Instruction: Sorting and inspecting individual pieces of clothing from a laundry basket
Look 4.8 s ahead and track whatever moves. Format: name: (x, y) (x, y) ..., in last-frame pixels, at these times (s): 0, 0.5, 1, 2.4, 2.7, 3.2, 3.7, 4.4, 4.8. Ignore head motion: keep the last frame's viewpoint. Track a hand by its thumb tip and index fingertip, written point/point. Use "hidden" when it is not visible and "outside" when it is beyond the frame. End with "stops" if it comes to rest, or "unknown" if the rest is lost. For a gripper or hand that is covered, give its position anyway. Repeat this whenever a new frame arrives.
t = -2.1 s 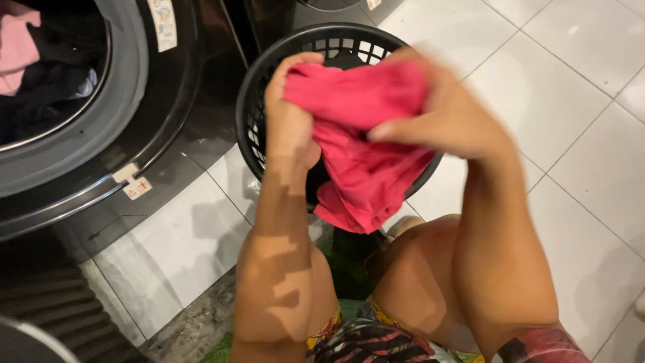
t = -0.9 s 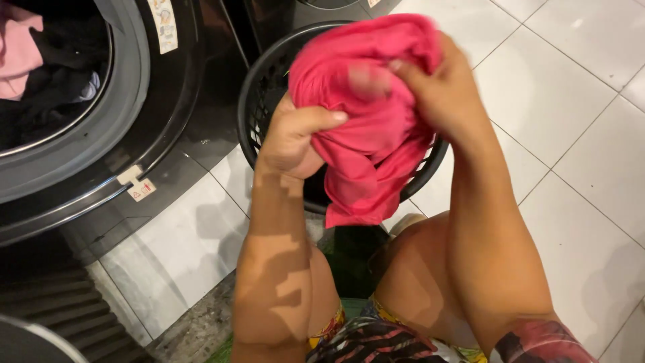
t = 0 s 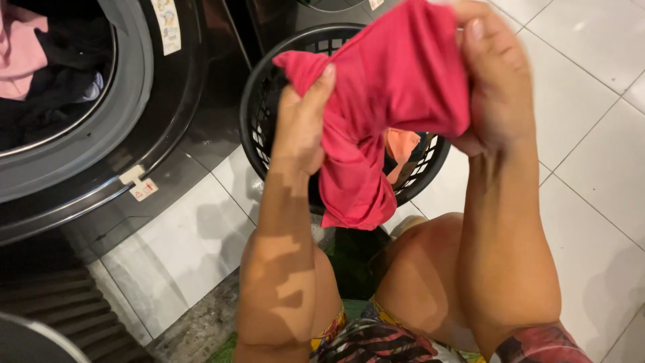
bright pink-red garment: (371, 106) (349, 123) (352, 136) (365, 103) (341, 123) (328, 109) (352, 107) (361, 103) (353, 109)
left hand: (333, 71)/(334, 80) (358, 98)/(351, 84) (334, 78)/(348, 73) (366, 93)/(358, 106) (329, 75)/(324, 63) (289, 63)/(304, 54) (303, 82)/(320, 69) (327, 80)/(336, 65) (305, 72)/(314, 61)
right hand: (468, 24)/(445, 19) (373, 99)/(379, 112) (390, 90)/(398, 33) (395, 77)/(395, 28) (419, 79)/(403, 73) (397, 116)/(374, 103) (427, 55)/(428, 57) (458, 57)/(448, 55) (452, 46)/outside

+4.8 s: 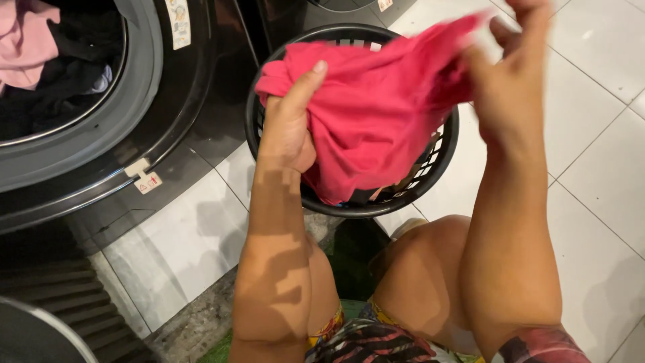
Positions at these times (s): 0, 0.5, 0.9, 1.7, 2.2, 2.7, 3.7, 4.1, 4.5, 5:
bright pink-red garment: (365, 109) (353, 125) (359, 112) (396, 114) (379, 110) (382, 127) (391, 122) (376, 142) (407, 103) (391, 131)
left hand: (319, 70)/(328, 60) (334, 84)/(336, 87) (344, 88)/(339, 72) (366, 113)/(371, 105) (363, 85)/(372, 92) (367, 99)/(359, 77) (363, 100)/(368, 87) (376, 97)/(379, 90) (352, 101)/(353, 101) (367, 121)/(382, 85)
right hand: (466, 49)/outside (431, 56)/(467, 12) (418, 60)/(423, 69) (467, 23)/(464, 39) (421, 57)/(464, 8) (391, 69)/(399, 79) (422, 59)/(424, 65) (384, 112)/(381, 104) (524, 11)/(512, 34) (415, 85)/(401, 77)

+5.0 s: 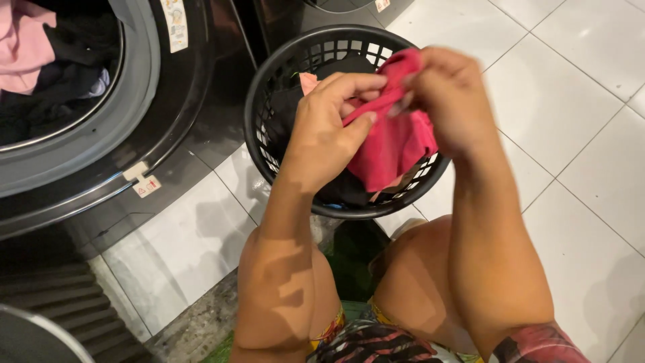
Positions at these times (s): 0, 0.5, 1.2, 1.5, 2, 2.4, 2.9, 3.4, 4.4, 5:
bright pink-red garment: (391, 131) (408, 101) (320, 87) (342, 61) (367, 112) (351, 99) (364, 136) (329, 113) (343, 124) (365, 99)
left hand: (366, 121)/(381, 85) (368, 108)/(375, 104) (253, 84)/(260, 55) (323, 92)/(282, 37) (330, 105)/(263, 33) (346, 70)/(339, 62) (392, 133)/(375, 125) (283, 81)/(241, 28) (306, 71)/(312, 68) (358, 142)/(355, 146)
right hand: (414, 85)/(400, 77) (489, 43)/(484, 37) (430, 84)/(412, 77) (419, 74)/outside (410, 77)/(413, 57) (381, 136)/(373, 55) (382, 89)/(380, 87) (401, 77)/(400, 77) (385, 130)/(389, 135) (415, 61)/outside

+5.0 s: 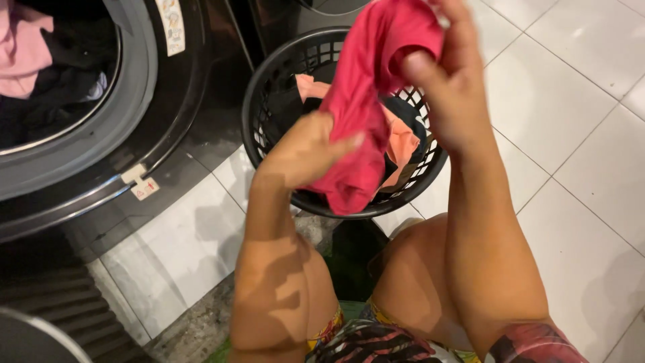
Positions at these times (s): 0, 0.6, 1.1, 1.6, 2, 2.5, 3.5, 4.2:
bright pink-red garment: (363, 101) (264, 110) (319, 126) (348, 105) (340, 112) (340, 115) (314, 102) (331, 113)
left hand: (356, 144)/(353, 148) (175, 78)/(202, 55) (302, 90)/(309, 58) (314, 128)/(294, 128) (317, 86)/(297, 39) (317, 101)/(297, 47) (286, 69)/(300, 60) (325, 88)/(326, 119)
right hand: (411, 64)/outside (347, 146)/(338, 149) (370, 139)/(370, 134) (457, 35)/(467, 45) (373, 115)/(370, 115) (385, 129)/(365, 127) (360, 147)/(377, 77) (367, 163)/(387, 53)

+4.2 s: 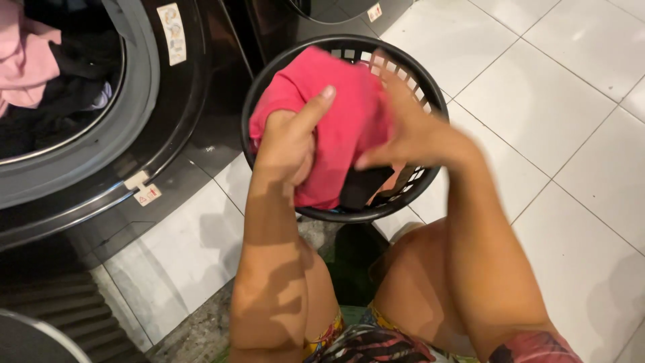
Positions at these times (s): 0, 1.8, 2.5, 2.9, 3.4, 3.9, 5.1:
bright pink-red garment: (328, 119) outside (61, 77) stops
black satin shirt with white piping: (361, 187) (361, 187) (361, 187) (361, 187) (313, 135) (319, 123) (322, 137)
left hand: (321, 96)/(322, 126) (102, 88)/(5, 59) (324, 106)/(318, 83) (380, 166)/(362, 148) (354, 172)/(355, 171) (312, 95)/(323, 95) (361, 103)/(357, 99)
right hand: (363, 167)/(381, 61) (80, 49)/outside (338, 93)/(334, 84) (387, 129)/(378, 124) (375, 103)/(370, 104) (369, 124)/(351, 92) (390, 48)/(379, 76)

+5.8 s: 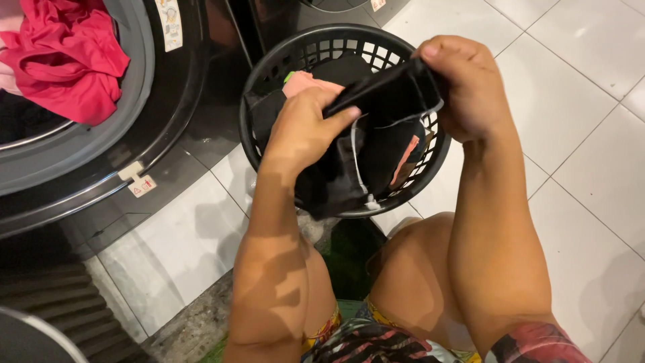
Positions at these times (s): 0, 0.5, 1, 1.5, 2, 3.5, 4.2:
black satin shirt with white piping: (363, 136) (347, 139) (344, 145) (352, 144) (360, 141) (374, 153) (356, 139)
left hand: (352, 116)/(350, 101) (317, 83)/(318, 63) (316, 82)/(329, 73) (360, 115)/(340, 80) (336, 102)/(327, 59) (324, 87)/(333, 77) (321, 80)/(324, 68)
right hand: (425, 55)/(417, 65) (372, 114)/(365, 108) (384, 87)/(415, 13) (395, 81)/(386, 74) (360, 123)/(360, 107) (383, 123)/(377, 105) (389, 79)/(386, 74)

